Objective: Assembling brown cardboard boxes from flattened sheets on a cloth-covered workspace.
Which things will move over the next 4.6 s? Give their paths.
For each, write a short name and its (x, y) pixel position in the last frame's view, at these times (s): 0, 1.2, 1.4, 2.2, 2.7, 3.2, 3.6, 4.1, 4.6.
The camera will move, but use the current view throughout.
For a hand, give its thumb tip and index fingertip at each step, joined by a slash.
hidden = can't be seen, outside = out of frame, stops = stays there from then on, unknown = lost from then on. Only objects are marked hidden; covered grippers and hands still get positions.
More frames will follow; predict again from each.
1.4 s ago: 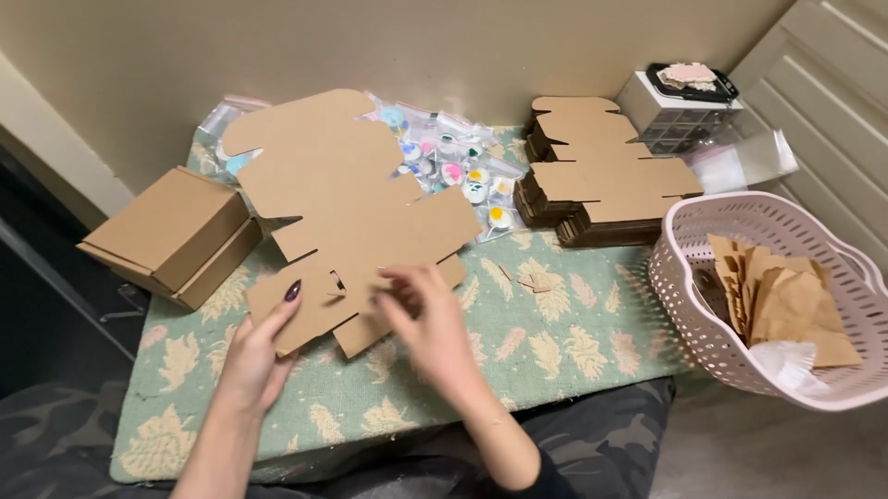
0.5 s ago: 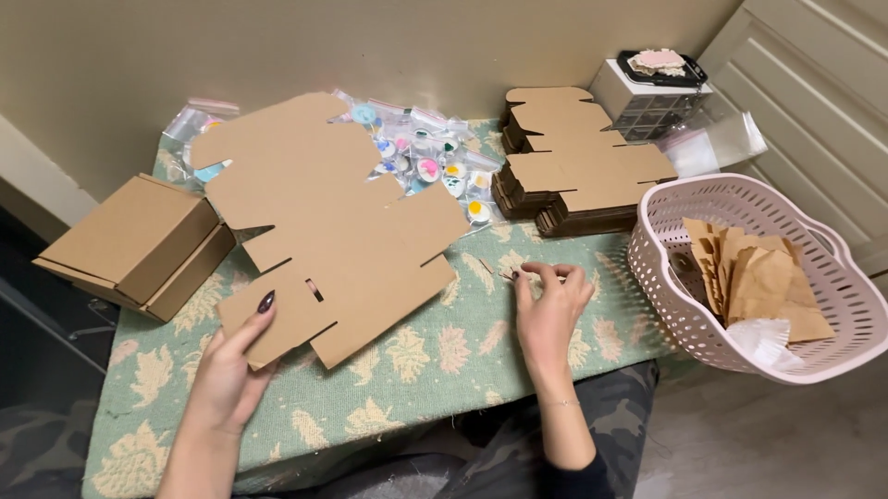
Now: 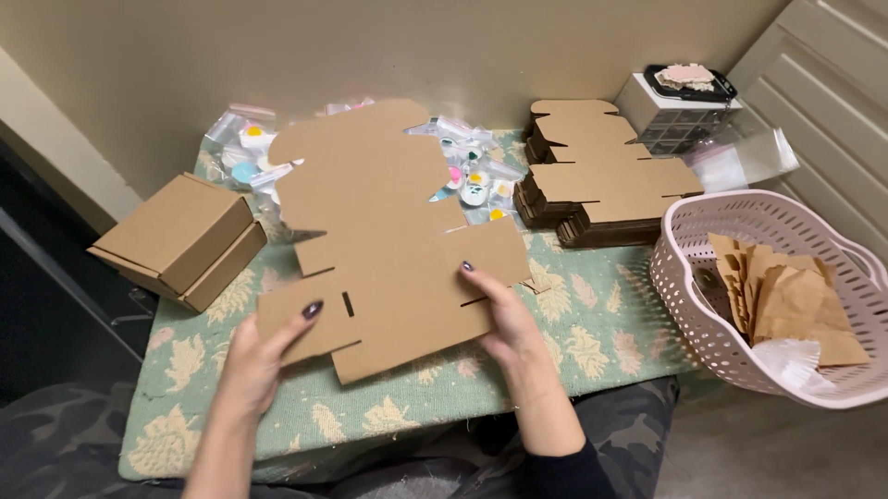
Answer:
brown cardboard mailer box: (386, 243) (377, 259) (374, 259) (389, 238) (413, 201) (383, 216) (387, 262) stops
left hand: (310, 307)/(306, 286) (424, 287)/(422, 281) (437, 265)/(436, 257) (300, 283)/(225, 267) (433, 373)/(375, 248) (292, 299)/(315, 284) (321, 300)/(325, 303) (335, 307)/(301, 254) (344, 328)/(343, 251)
right hand: (472, 267)/(454, 261) (459, 284)/(441, 280) (453, 286)/(437, 283) (477, 276)/(461, 261) (426, 348)/(439, 234) (503, 306)/(532, 270) (450, 285)/(452, 270) (451, 285)/(459, 237) (451, 305)/(430, 251)

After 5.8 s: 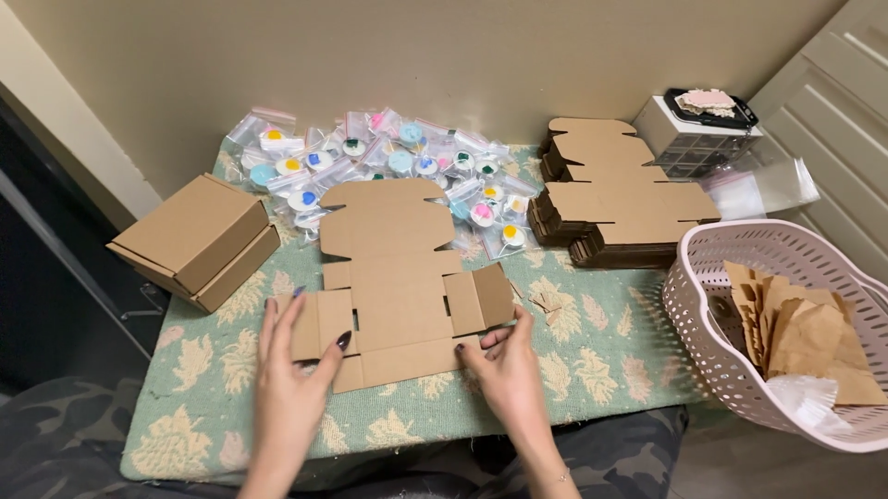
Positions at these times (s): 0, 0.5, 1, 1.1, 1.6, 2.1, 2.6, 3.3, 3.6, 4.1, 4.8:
brown cardboard mailer box: (395, 284) (390, 284) (386, 266) (387, 266) (399, 261) (395, 283) (399, 299) (401, 292) (407, 285) (406, 297) (408, 296)
left hand: (346, 349)/(300, 299) (335, 359)/(221, 337) (329, 375)/(314, 350) (353, 361)/(340, 338) (355, 352)/(344, 312) (360, 391)/(347, 338) (348, 397)/(345, 334) (369, 389)/(359, 347) (376, 381)/(358, 345) (371, 303)/(335, 276) (359, 274)/(349, 272)
right hand: (463, 349)/(508, 303) (451, 348)/(493, 304) (456, 331)/(463, 322) (447, 339)/(457, 329) (436, 344)/(445, 323) (442, 388)/(448, 337) (439, 409)/(440, 363) (446, 389)/(442, 348) (454, 373)/(453, 343) (450, 301)/(481, 287) (464, 282)/(472, 269)

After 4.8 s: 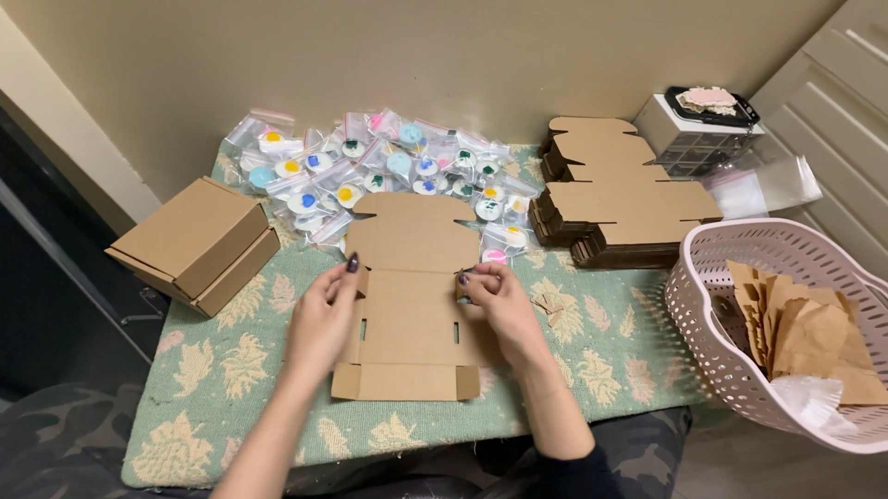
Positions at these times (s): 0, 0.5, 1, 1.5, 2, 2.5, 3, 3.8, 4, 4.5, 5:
brown cardboard mailer box: (409, 297) (410, 305) (410, 297) (410, 301) (403, 331) (404, 350) (400, 362) (395, 333) (394, 332) (396, 342) (396, 354)
left hand: (360, 274)/(350, 273) (357, 266)/(363, 272) (363, 254)/(358, 247) (373, 289)/(345, 248) (352, 328)/(327, 285) (336, 341)/(342, 310) (346, 323)/(350, 283) (359, 271)/(313, 223) (358, 273)/(328, 231) (348, 294)/(325, 258) (347, 300)/(346, 270)
right hand: (465, 282)/(473, 268) (472, 297)/(472, 264) (458, 302)/(456, 263) (457, 292)/(471, 245) (454, 319)/(458, 287) (467, 327)/(461, 298) (455, 323)/(452, 280) (456, 278)/(479, 219) (450, 273)/(477, 219) (461, 283)/(464, 253) (451, 298)/(441, 267)

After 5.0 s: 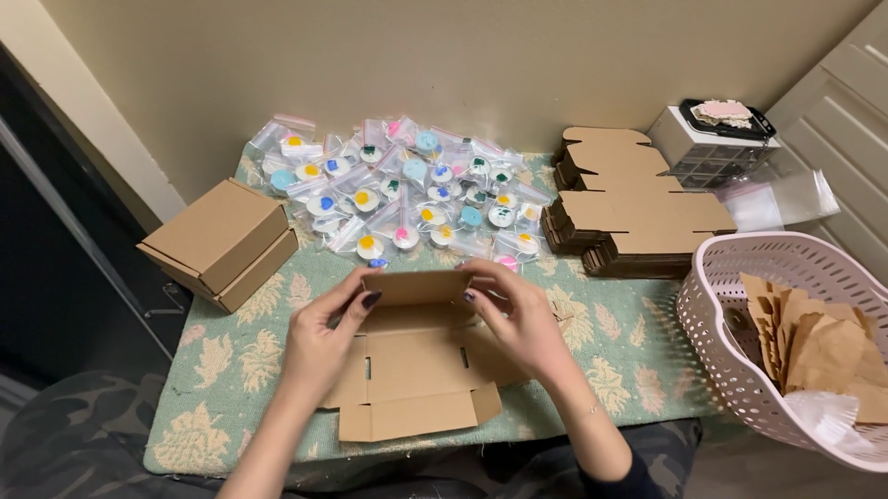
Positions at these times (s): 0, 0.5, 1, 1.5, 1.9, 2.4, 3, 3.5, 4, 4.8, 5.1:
brown cardboard mailer box: (416, 349) (420, 351) (421, 344) (431, 348) (423, 331) (434, 374) (435, 375) (432, 348) (437, 351) (440, 342) (440, 340)
left hand: (372, 295)/(371, 266) (368, 304)/(378, 274) (367, 295)/(330, 243) (394, 358)/(371, 324) (365, 320)/(370, 313) (378, 361)/(357, 303) (392, 451)/(355, 319) (413, 389)/(355, 305) (419, 354)/(402, 331) (410, 324)/(410, 323) (409, 319)/(405, 324)
right hand: (472, 297)/(464, 267) (472, 296)/(463, 278) (488, 276)/(491, 253) (485, 325)/(488, 325) (487, 305)/(475, 310) (485, 355)/(469, 324) (482, 345)/(463, 316) (493, 340)/(470, 305) (484, 348)/(465, 310) (490, 384)/(521, 343) (491, 373)/(489, 349)

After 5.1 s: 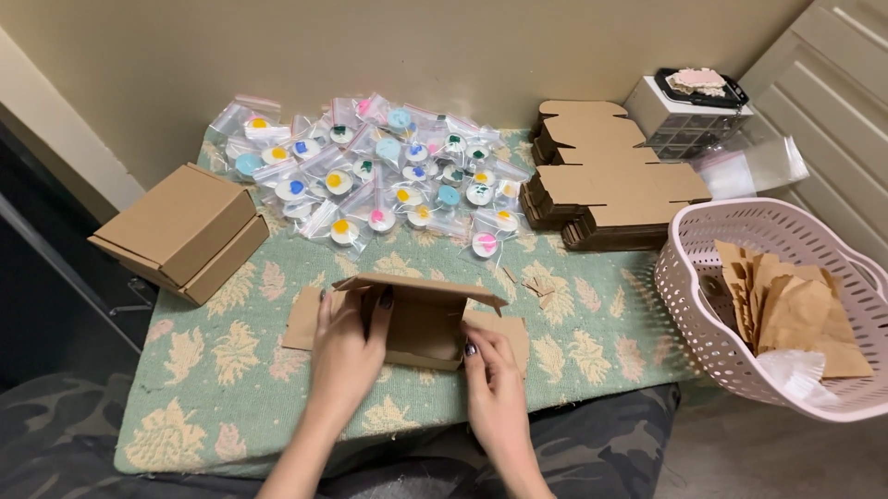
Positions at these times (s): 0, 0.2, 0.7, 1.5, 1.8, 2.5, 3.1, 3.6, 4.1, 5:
brown cardboard mailer box: (416, 323) (415, 324) (417, 316) (417, 303) (416, 299) (412, 287) (414, 287) (415, 294) stops
left hand: (382, 304)/(379, 310) (382, 303)/(369, 338) (378, 284)/(371, 298) (364, 283)/(365, 298) (365, 282)/(366, 297) (364, 282)/(363, 289) (368, 281)/(363, 288) (365, 282)/(364, 287) (360, 282)/(369, 299) (364, 285)/(368, 299)
right hand: (469, 352)/(466, 329) (470, 356)/(478, 332) (466, 349)/(521, 309) (471, 325)/(495, 288) (490, 289)/(490, 272) (494, 286)/(468, 264) (471, 275)/(454, 279) (464, 297)/(494, 276) (453, 300)/(466, 278) (455, 316)/(478, 295)

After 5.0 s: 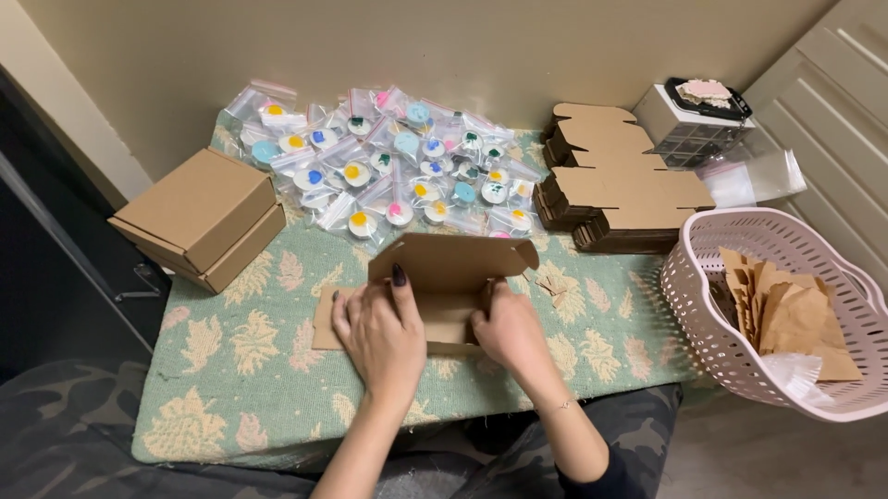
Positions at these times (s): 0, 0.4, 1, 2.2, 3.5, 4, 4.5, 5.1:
brown cardboard mailer box: (444, 295) (443, 292) (456, 289) (461, 274) (452, 278) (445, 282) (447, 290) (464, 322)
left hand: (401, 279)/(395, 294) (390, 291)/(371, 272) (359, 339)/(305, 313) (424, 307)/(389, 272) (412, 273)/(378, 275) (419, 272)/(403, 269) (415, 277)/(404, 268) (427, 409)/(409, 276)
right hand: (477, 314)/(500, 294) (484, 319)/(503, 298) (393, 330)/(391, 288) (447, 300)/(444, 276) (490, 294)/(495, 291) (494, 277)/(514, 246) (494, 268)/(495, 256) (496, 357)/(519, 277)

